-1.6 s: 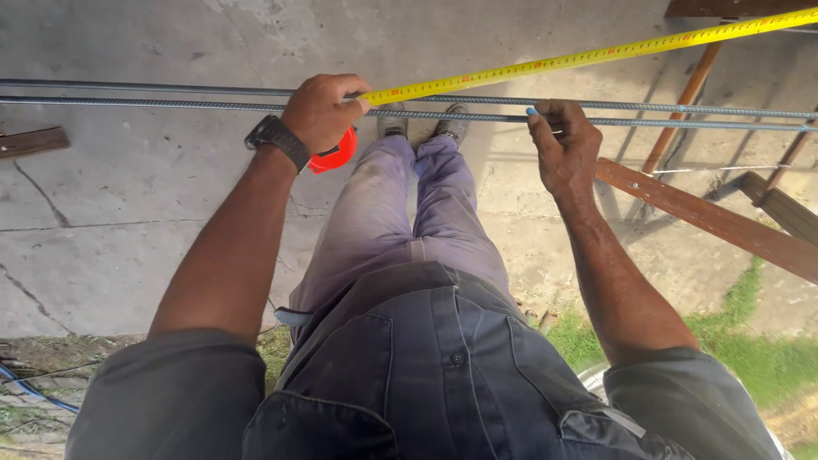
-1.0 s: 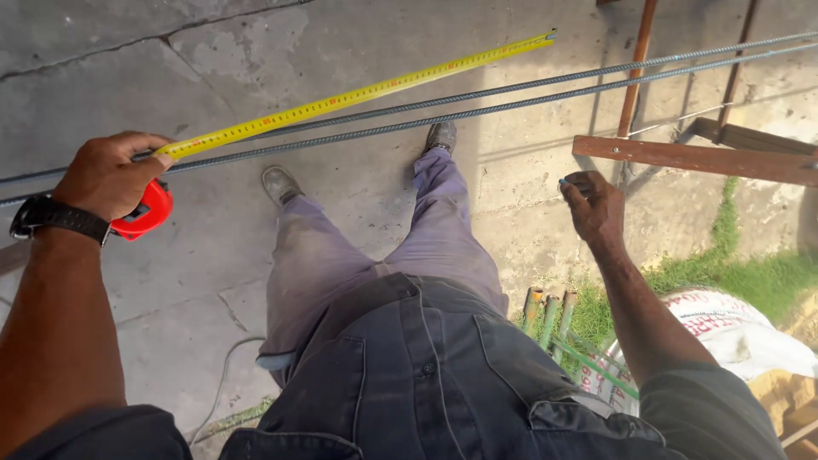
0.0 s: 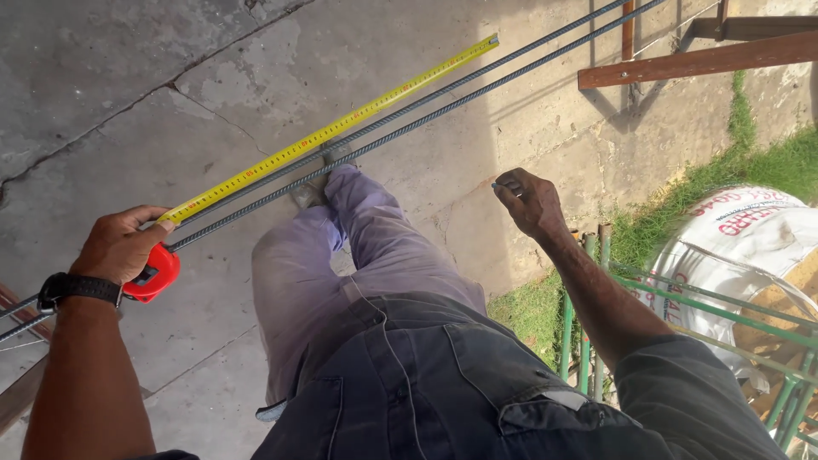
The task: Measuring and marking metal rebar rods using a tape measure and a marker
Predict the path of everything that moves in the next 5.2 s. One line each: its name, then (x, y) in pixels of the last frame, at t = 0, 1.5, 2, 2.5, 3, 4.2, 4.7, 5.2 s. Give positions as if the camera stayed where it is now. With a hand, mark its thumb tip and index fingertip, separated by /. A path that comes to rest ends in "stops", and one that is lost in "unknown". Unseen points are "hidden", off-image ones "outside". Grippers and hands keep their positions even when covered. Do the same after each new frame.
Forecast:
red tape measure with yellow blade: (152, 273) (140, 278) (140, 278) (143, 277) (146, 278) (148, 271) (172, 258) (183, 238)
small blue chalk marker: (496, 185) (459, 116) (438, 109) (408, 107) hidden (305, 167) (194, 206) hidden
left hand: (166, 223)/(172, 215) (160, 229)/(171, 223) (159, 230)/(170, 224) (159, 229)/(171, 226) (162, 230)/(173, 226) (161, 224)/(173, 214) (177, 209)/(188, 202) (158, 207)/(185, 202)
right hand: (499, 188)/(499, 185) (459, 117)/(462, 118) (440, 110)/(442, 111) (409, 102)/(416, 107) (413, 109)/(419, 112) (306, 168)/(312, 163) (200, 208)/(200, 206) (206, 204)/(212, 204)

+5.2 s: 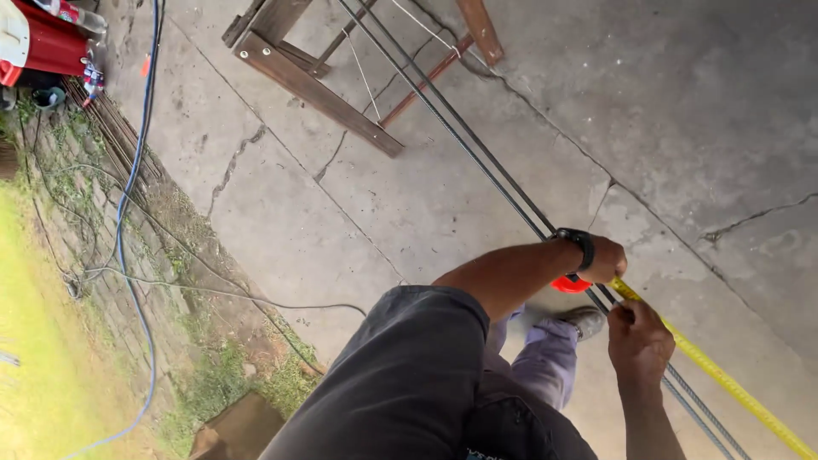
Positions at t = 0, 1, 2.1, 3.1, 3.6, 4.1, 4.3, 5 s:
red tape measure with yellow blade: (571, 282) (588, 283) (399, 395) (302, 221) (329, 101) (363, 48) (366, 37) (370, 44)
left hand: (607, 269)/(609, 285) (635, 269)/(641, 274) (425, 372)/(440, 370) (335, 209)/(347, 206) (366, 89)/(372, 91) (398, 50)/(405, 56) (401, 39)/(408, 47) (406, 52)/(409, 60)
right hand: (624, 312)/(623, 315) (641, 390)/(641, 378) (570, 426)/(573, 414) (462, 396)/(466, 390) (496, 347)/(491, 342) (471, 357)/(466, 354) (440, 328)/(437, 325) (429, 298)/(426, 298)

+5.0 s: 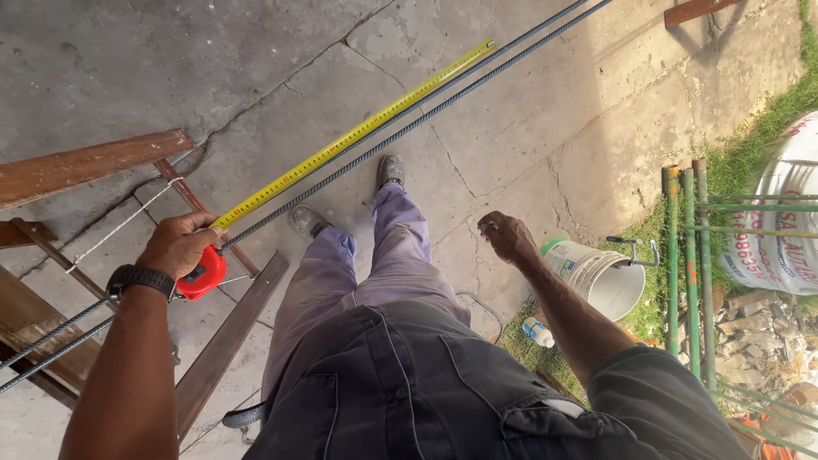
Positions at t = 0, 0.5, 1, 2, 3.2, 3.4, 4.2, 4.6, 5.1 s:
small blue chalk marker: hidden hidden (435, 147) (431, 113) (423, 101) (424, 103) (366, 132) (335, 153) (337, 149)
right hand: (486, 226)/(480, 229) (478, 223)/(473, 228) (437, 146)/(438, 143) (434, 116)/(435, 114) (430, 99)/(429, 100) (431, 100)/(433, 104) (369, 127)/(368, 129) (340, 152)/(343, 151) (343, 148)/(343, 146)

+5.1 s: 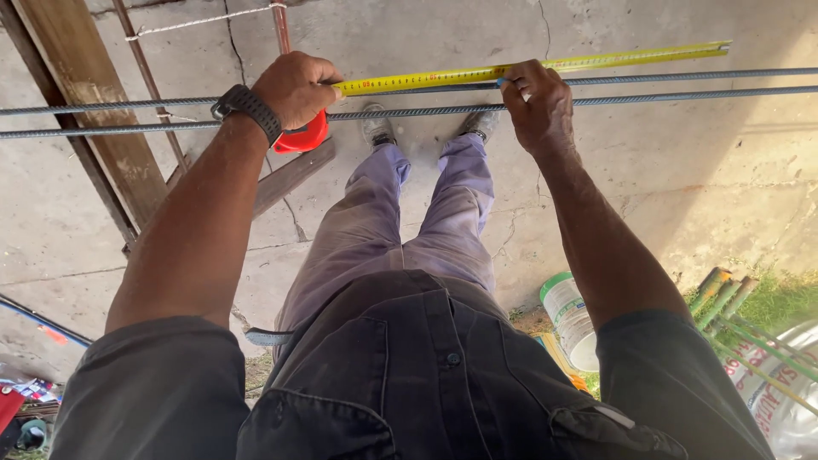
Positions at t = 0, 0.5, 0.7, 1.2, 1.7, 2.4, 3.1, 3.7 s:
red tape measure with yellow blade: (302, 133) (306, 134) (309, 134) (314, 133) (320, 134) (325, 132) (270, 338) (306, 451)
small blue chalk marker: (501, 82) (494, 78) (408, 89) (367, 93) (367, 95) (378, 81) (518, 188) (360, 325)
left hand: (336, 92)/(344, 88) (337, 92)/(345, 89) (339, 93)/(347, 90) (337, 87)/(348, 85) (342, 84)/(350, 83) (340, 84)/(348, 82) (238, 305)/(246, 298) (289, 432)/(290, 422)
right hand: (509, 84)/(508, 82) (501, 81)/(498, 79) (416, 87)/(414, 83) (380, 94)/(381, 96) (381, 97)/(376, 99) (387, 85)/(383, 77) (523, 183)/(511, 182) (366, 329)/(361, 321)

